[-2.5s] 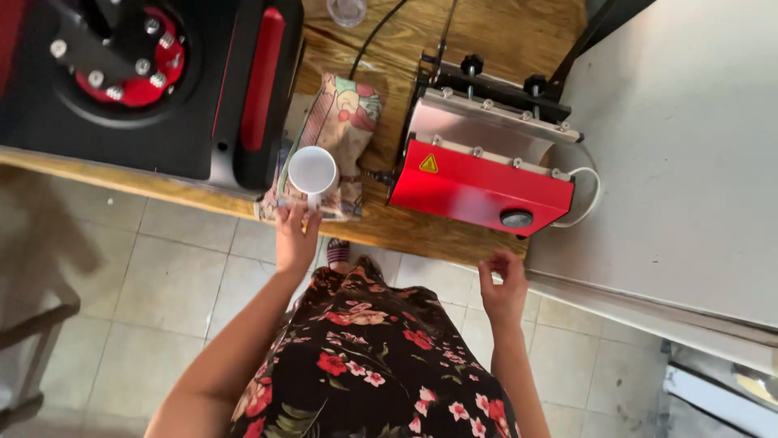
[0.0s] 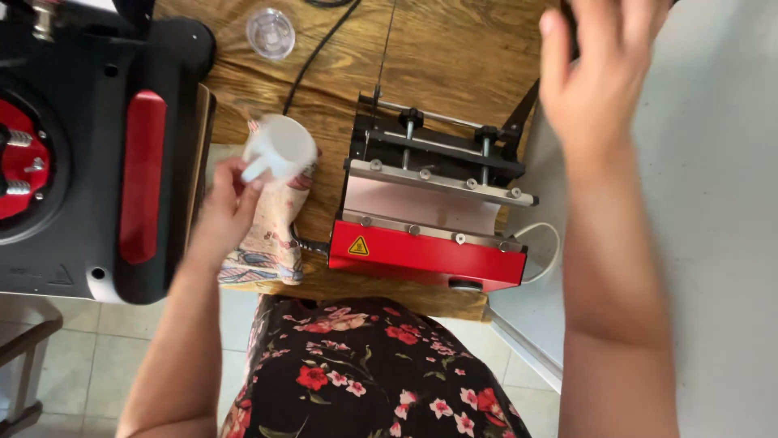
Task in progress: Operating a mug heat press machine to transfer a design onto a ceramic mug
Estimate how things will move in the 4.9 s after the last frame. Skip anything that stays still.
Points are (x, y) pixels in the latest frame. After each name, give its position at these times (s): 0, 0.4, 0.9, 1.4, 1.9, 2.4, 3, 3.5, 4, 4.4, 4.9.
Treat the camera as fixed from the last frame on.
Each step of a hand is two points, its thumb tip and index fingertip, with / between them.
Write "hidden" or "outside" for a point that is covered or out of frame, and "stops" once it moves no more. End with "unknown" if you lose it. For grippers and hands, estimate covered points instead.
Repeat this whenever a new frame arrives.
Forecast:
white ceramic mug: (281, 150) (245, 140) (235, 126) stops
black adjustment knob: (412, 118) (412, 118) (415, 122) (408, 132) stops
left hand: (255, 180)/(250, 166) (253, 181)/(245, 176) (425, 101)/(419, 101) (432, 122)/(419, 130) (442, 125)/(439, 133) (433, 119)/(421, 127) (429, 116)/(427, 122) (436, 126)/(418, 128) (425, 119)/(415, 126) (424, 123)/(412, 123) (446, 109)/(428, 115)
right hand: (535, 31)/(549, 3) (474, 106)/(487, 111) (478, 122)/(487, 135) (468, 134)/(490, 143) (464, 128)/(483, 137) (463, 143)/(485, 144) (462, 145)/(486, 148) (464, 145)/(484, 148) (462, 134)/(481, 143) (463, 132)/(481, 140) (471, 130)/(476, 143)

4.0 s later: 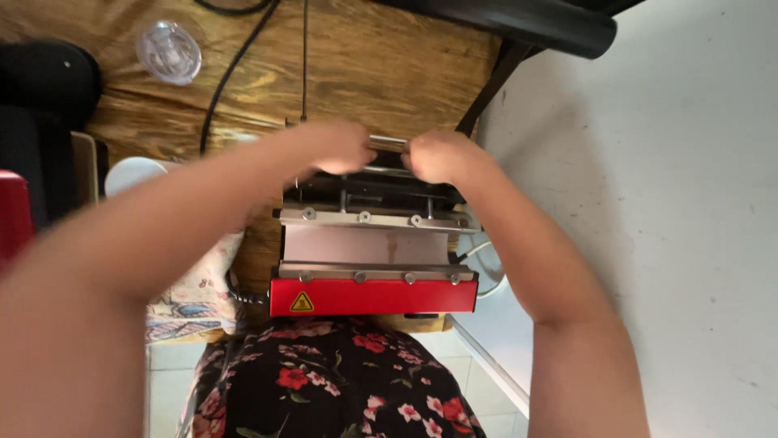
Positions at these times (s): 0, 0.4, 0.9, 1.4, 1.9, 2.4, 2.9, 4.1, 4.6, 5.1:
left hand: (361, 154)/(352, 158) (361, 159)/(348, 156) (382, 144)/(365, 145) (365, 149)/(356, 148) (371, 153)/(363, 162) (363, 157)/(355, 155) (367, 160)/(361, 161) (365, 150)/(352, 147) (372, 156)/(359, 159) (357, 152)/(353, 155)
right hand: (403, 166)/(423, 173) (404, 164)/(423, 169) (412, 161)/(418, 172) (396, 168)/(415, 167) (403, 160)/(414, 176) (396, 168)/(418, 177) (406, 159)/(410, 172) (412, 156)/(429, 163) (402, 151)/(411, 167) (398, 160)/(422, 157)

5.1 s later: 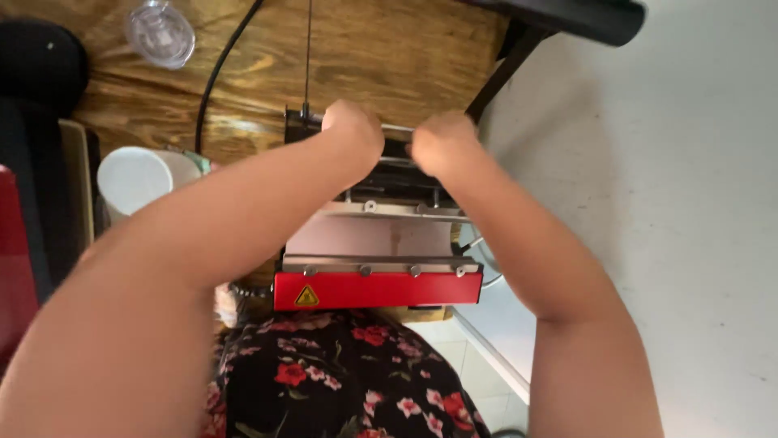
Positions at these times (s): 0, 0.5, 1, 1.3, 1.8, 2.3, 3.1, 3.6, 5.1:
left hand: (365, 147)/(360, 149) (384, 149)/(371, 161) (371, 145)/(363, 151) (365, 148)/(360, 151) (381, 148)/(377, 151) (365, 149)/(361, 152) (371, 145)/(359, 149) (383, 145)/(372, 153) (375, 144)/(362, 146)
right hand: (405, 154)/(428, 152) (408, 147)/(419, 167) (408, 155)/(430, 163) (404, 151)/(425, 158) (414, 160)/(428, 168) (400, 159)/(434, 163) (414, 151)/(422, 160) (418, 148)/(424, 158) (419, 162)/(431, 165)

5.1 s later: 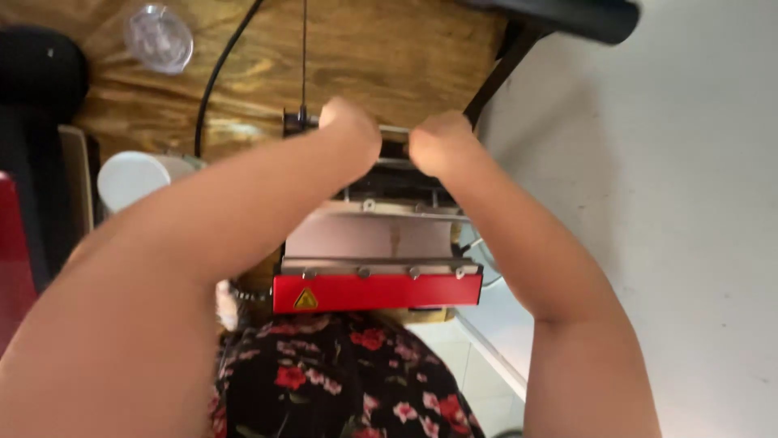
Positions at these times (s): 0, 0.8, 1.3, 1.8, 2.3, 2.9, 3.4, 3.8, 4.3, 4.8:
left hand: (368, 145)/(355, 146) (364, 149)/(356, 146) (371, 148)/(359, 153) (365, 140)/(355, 145) (383, 144)/(368, 147) (380, 141)/(372, 144) (374, 141)/(365, 145) (373, 128)/(357, 136) (373, 138)/(357, 145) (374, 141)/(361, 145)
right hand: (412, 162)/(425, 164) (407, 151)/(422, 164) (400, 155)/(423, 165) (412, 157)/(423, 156) (419, 150)/(421, 149) (415, 152)/(417, 161) (403, 145)/(419, 161) (414, 146)/(423, 158) (409, 145)/(420, 160) (411, 144)/(426, 157)

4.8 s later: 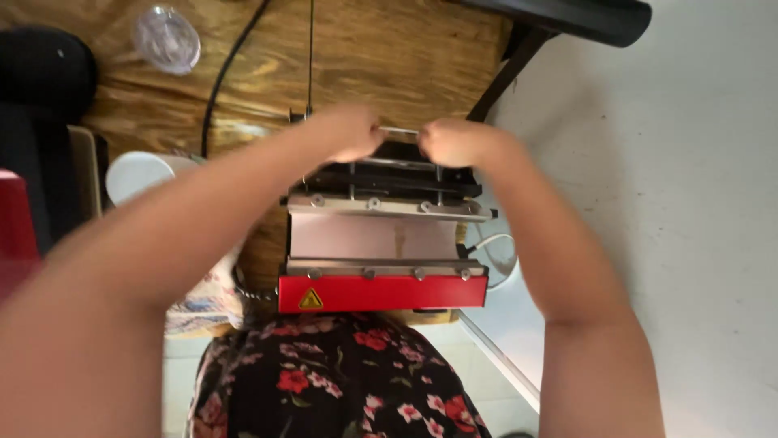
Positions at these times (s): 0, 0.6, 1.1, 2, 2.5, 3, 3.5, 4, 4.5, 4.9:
left hand: (384, 138)/(371, 142) (384, 151)/(367, 146) (381, 146)/(367, 149) (378, 144)/(365, 141) (383, 140)/(371, 153) (375, 135)/(365, 134) (382, 134)/(371, 133) (363, 143)/(371, 132) (373, 139)/(366, 139) (386, 145)/(368, 137)

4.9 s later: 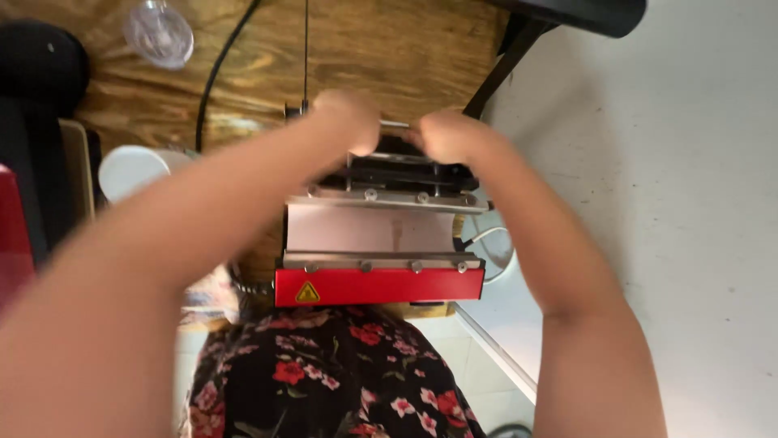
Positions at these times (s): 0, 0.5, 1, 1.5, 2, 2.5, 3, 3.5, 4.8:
left hand: (379, 138)/(361, 131) (383, 127)/(368, 130) (370, 123)/(359, 126) (381, 125)/(363, 128) (372, 126)/(360, 131) (366, 126)/(359, 130) (381, 132)/(357, 140) (358, 138)/(358, 130) (375, 133)/(363, 129)
right hand: (406, 129)/(420, 146) (406, 129)/(416, 147) (411, 134)/(421, 148) (404, 128)/(419, 149) (421, 138)/(426, 150) (419, 127)/(432, 139) (403, 131)/(424, 149) (416, 134)/(417, 144) (406, 137)/(423, 150)

